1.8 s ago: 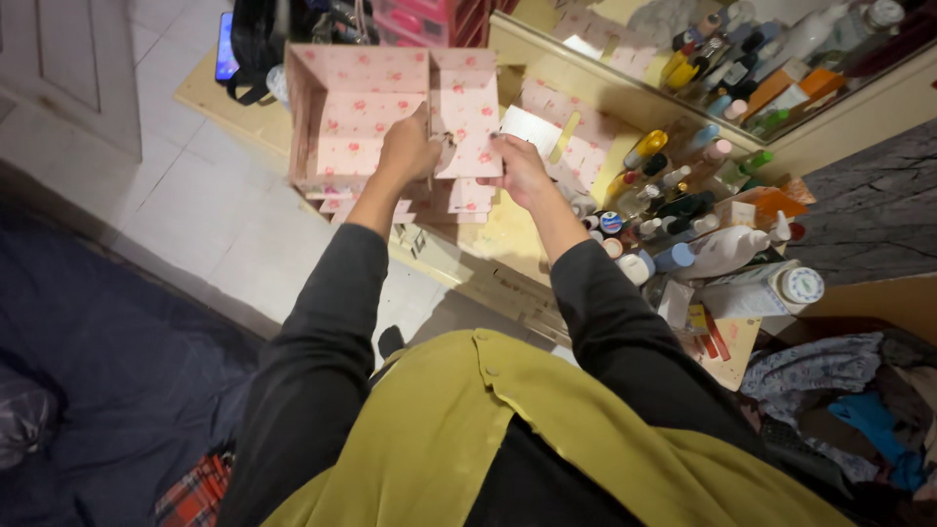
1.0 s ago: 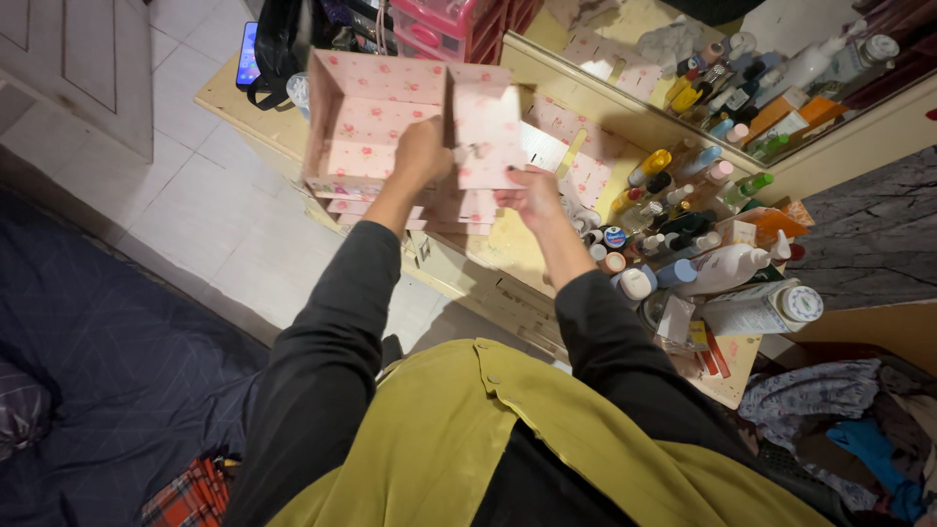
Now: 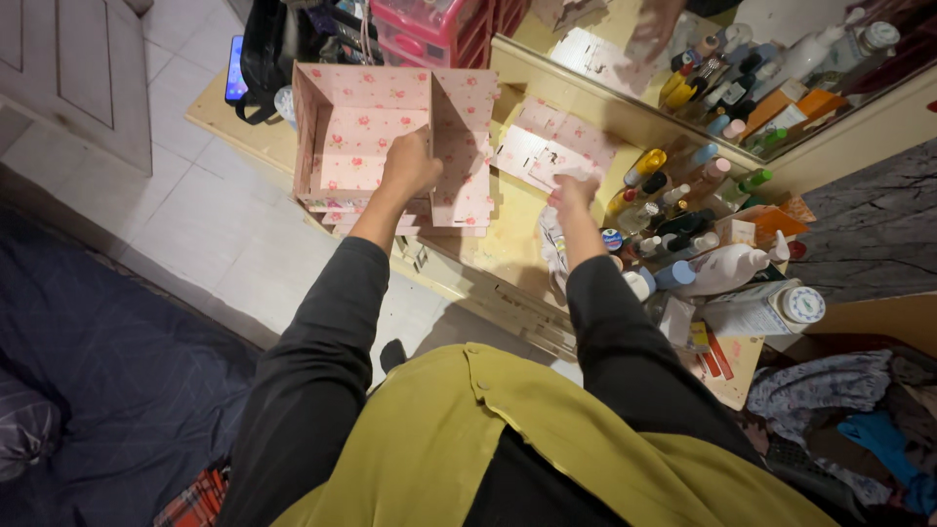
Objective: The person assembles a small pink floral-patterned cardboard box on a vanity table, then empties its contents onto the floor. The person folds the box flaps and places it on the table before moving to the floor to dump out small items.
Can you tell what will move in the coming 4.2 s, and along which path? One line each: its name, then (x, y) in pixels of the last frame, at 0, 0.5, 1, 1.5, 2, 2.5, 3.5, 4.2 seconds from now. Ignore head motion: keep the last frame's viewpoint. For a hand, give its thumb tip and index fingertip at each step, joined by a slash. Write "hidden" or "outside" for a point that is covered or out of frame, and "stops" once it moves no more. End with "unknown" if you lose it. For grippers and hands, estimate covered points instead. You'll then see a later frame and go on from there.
pink floral cardboard organizer box: (389, 146) (388, 150) (391, 149) (389, 145) (392, 144) (386, 143) (381, 152) (367, 141)
narrow pink floral strip: (337, 198) (337, 198) (337, 198) (337, 198) (337, 198) (337, 198) (384, 204) (374, 197)
left hand: (430, 163)/(432, 136) (436, 158)/(429, 127) (435, 157)/(428, 143) (436, 160)/(430, 140) (437, 157)/(430, 139) (434, 165)/(433, 146) (324, 193)/(311, 165) (330, 195)/(331, 194)
right hand: (557, 178)/(580, 174) (419, 204)/(436, 167) (448, 185)/(442, 180) (441, 179)/(439, 181) (472, 164)/(468, 164) outside (427, 198)/(435, 171) (429, 196)/(438, 157)

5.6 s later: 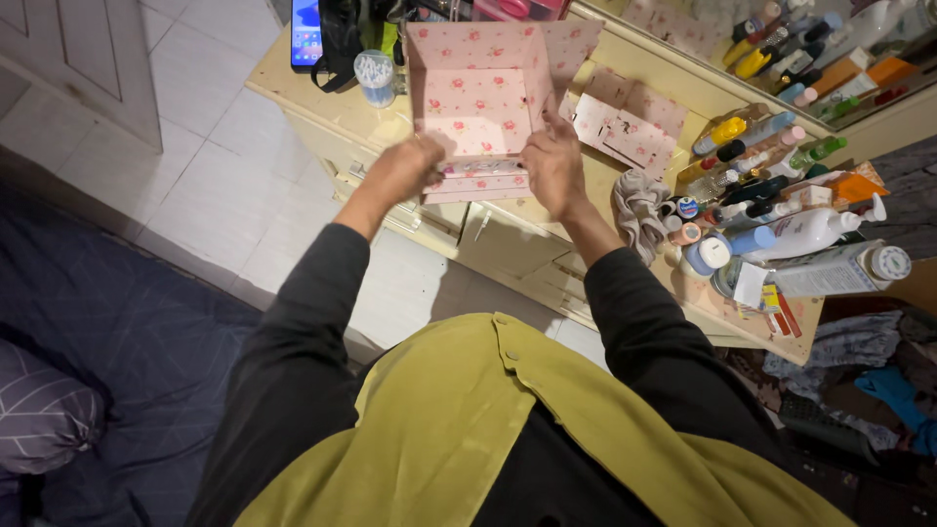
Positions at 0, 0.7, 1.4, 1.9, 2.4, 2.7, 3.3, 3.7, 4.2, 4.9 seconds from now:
left hand: (439, 180)/(437, 163) (425, 172)/(433, 149) (426, 178)/(425, 172) (427, 180)/(419, 171) (414, 171)/(408, 163) (422, 167)/(416, 164) (458, 176)/(461, 176) (477, 179)/(480, 171) (483, 177)/(482, 167) (483, 173)/(479, 166)

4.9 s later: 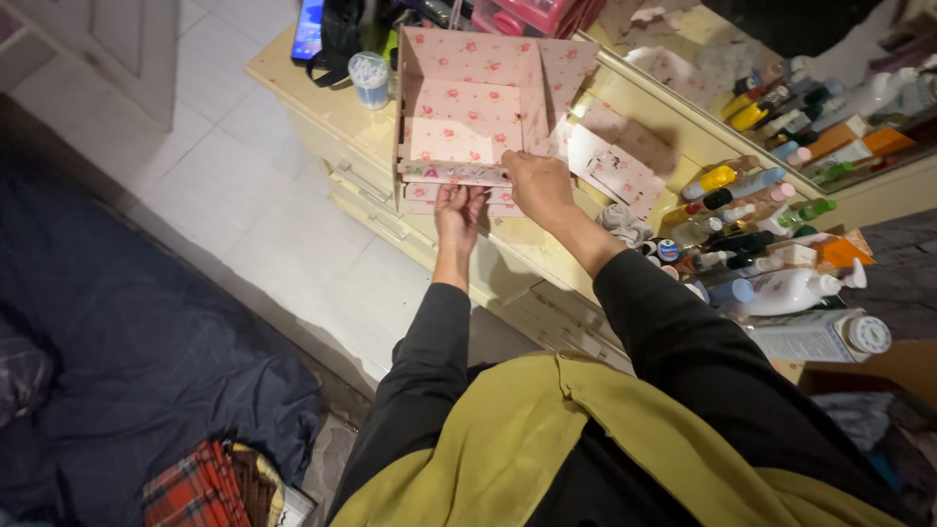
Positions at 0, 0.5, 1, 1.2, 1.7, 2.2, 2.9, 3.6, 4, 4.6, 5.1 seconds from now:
pink floral cardboard organizer box: (474, 117) (490, 111) (513, 114) (492, 111) (482, 118) (480, 124) (479, 122) (477, 125) (480, 126) (476, 127) (472, 127)
narrow pink floral strip: (457, 173) (480, 175) (486, 171) (463, 168) (460, 162) (629, 147) (636, 144) stops
large pink floral panel with cutouts: (406, 97) (406, 97) (406, 97) (406, 97) (406, 97) (404, 105) (402, 114) (402, 114) (400, 105) (394, 108) (374, 94)
left hand: (461, 187)/(459, 179) (454, 115)/(448, 113) outside outside (406, 181)/(407, 180) (409, 177)/(406, 174) (433, 174)/(433, 174) (447, 178)/(447, 185) (391, 159)/(385, 160) stops
right hand: (514, 173)/(510, 170) (521, 179)/(510, 171) (512, 182)/(512, 172) (515, 190)/(506, 173) (514, 172)/(514, 173) (645, 169)/(647, 165) (523, 180)/(534, 165) (531, 170)/(539, 155) (531, 167)/(540, 151) stops

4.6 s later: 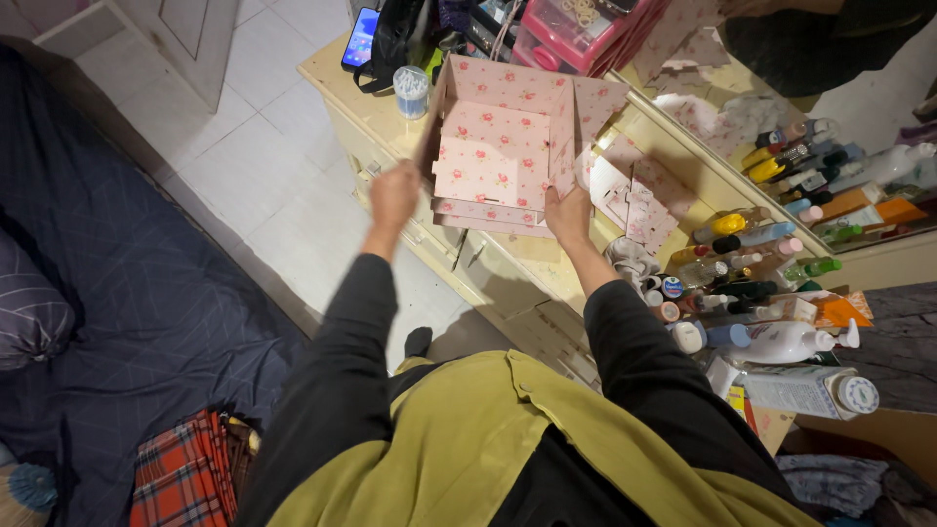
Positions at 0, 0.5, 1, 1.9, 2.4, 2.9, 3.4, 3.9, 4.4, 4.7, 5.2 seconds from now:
pink floral cardboard organizer box: (504, 146) (501, 147) (515, 156) (512, 139) (520, 137) (535, 179) (512, 159) (512, 153) (510, 155) (508, 153) (501, 153)
large pink floral panel with cutouts: (430, 120) (415, 105) (395, 101) (661, 182) (642, 189) (641, 209) stops
pink floral divider panel: (562, 138) (559, 141) (559, 147) (575, 135) (581, 129) (560, 186) (568, 148) (568, 145) (573, 144) (571, 145) (566, 152)
left hand: (413, 165)/(411, 169) (416, 162)/(411, 167) (346, 137)/(355, 136) (649, 162)/(643, 168) (629, 150)/(627, 159) (636, 155)/(633, 160) (437, 150)/(401, 129) (455, 180)/(457, 180) stops
right hand: (551, 191)/(561, 179) (547, 194)/(563, 173) (547, 203)/(554, 187) (537, 213)/(540, 203) (549, 217)/(549, 215) (545, 213)/(544, 213) (553, 195)/(565, 180) (563, 210)/(566, 179) (564, 193)/(577, 185) (567, 193)/(578, 176) (570, 199)/(572, 190)

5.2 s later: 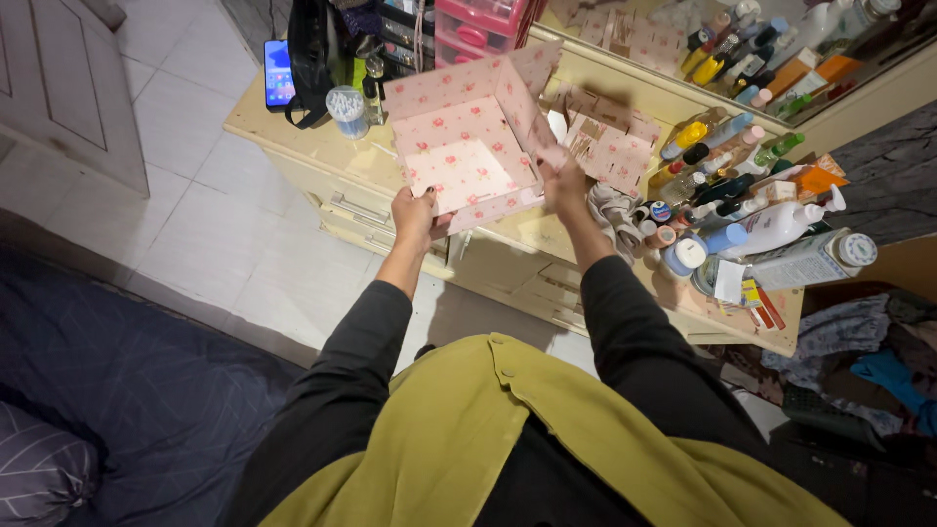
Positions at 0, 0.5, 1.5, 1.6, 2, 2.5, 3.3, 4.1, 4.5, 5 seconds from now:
pink floral cardboard organizer box: (463, 143) (469, 144) (484, 142) (486, 141) (483, 139) (487, 139) (494, 142) (491, 161) stops
pink floral divider panel: (524, 120) (533, 128) (539, 123) (536, 121) (531, 117) (540, 120) (538, 129) (552, 151) (554, 149) (554, 143)
left hand: (431, 189)/(431, 186) (432, 192)/(430, 190) (450, 130)/(427, 93) (468, 99)/(459, 54) (460, 67)/(463, 64) (465, 67)/(466, 64) (514, 78)/(522, 69) (510, 100)/(520, 98) (513, 100)/(519, 98) outside
right hand: (544, 164)/(543, 155) (540, 180)/(545, 183) (545, 166)/(545, 157) (544, 167)/(544, 157) (539, 171)/(541, 153) (545, 170)/(543, 156) (543, 184)/(544, 167) (566, 196)/(565, 179) stops

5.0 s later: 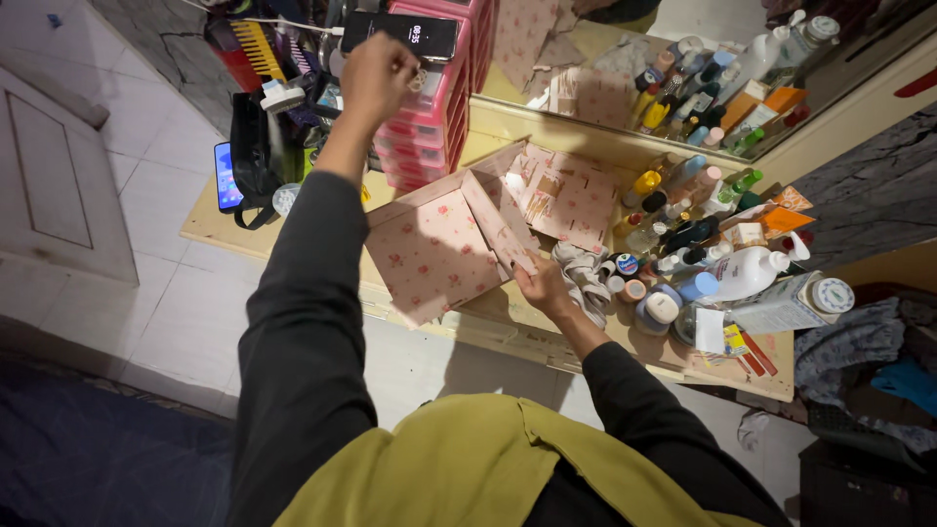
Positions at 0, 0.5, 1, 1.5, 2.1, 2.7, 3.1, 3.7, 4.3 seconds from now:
pink floral cardboard organizer box: (436, 242) (442, 242) (456, 236) (459, 230) (446, 235) (445, 248) (445, 248) (445, 238) (440, 239)
pink floral divider panel: (498, 222) (497, 224) (534, 210) (571, 192) stops
left hand: (407, 66)/(410, 68) (429, 124)/(426, 119) (454, 186)/(437, 175) (443, 173)/(430, 168) (410, 206)/(420, 175) (409, 209)/(407, 209) (416, 214)/(418, 220) (395, 70)/(393, 73) (407, 203)/(407, 177)
right hand: (516, 267)/(515, 252) (516, 268)/(514, 252) (546, 263)/(543, 257) (580, 215)/(574, 220) (473, 281)/(463, 279) (478, 293)/(475, 290) (479, 296)/(476, 295) (477, 289)/(475, 285) (478, 287)/(475, 280)

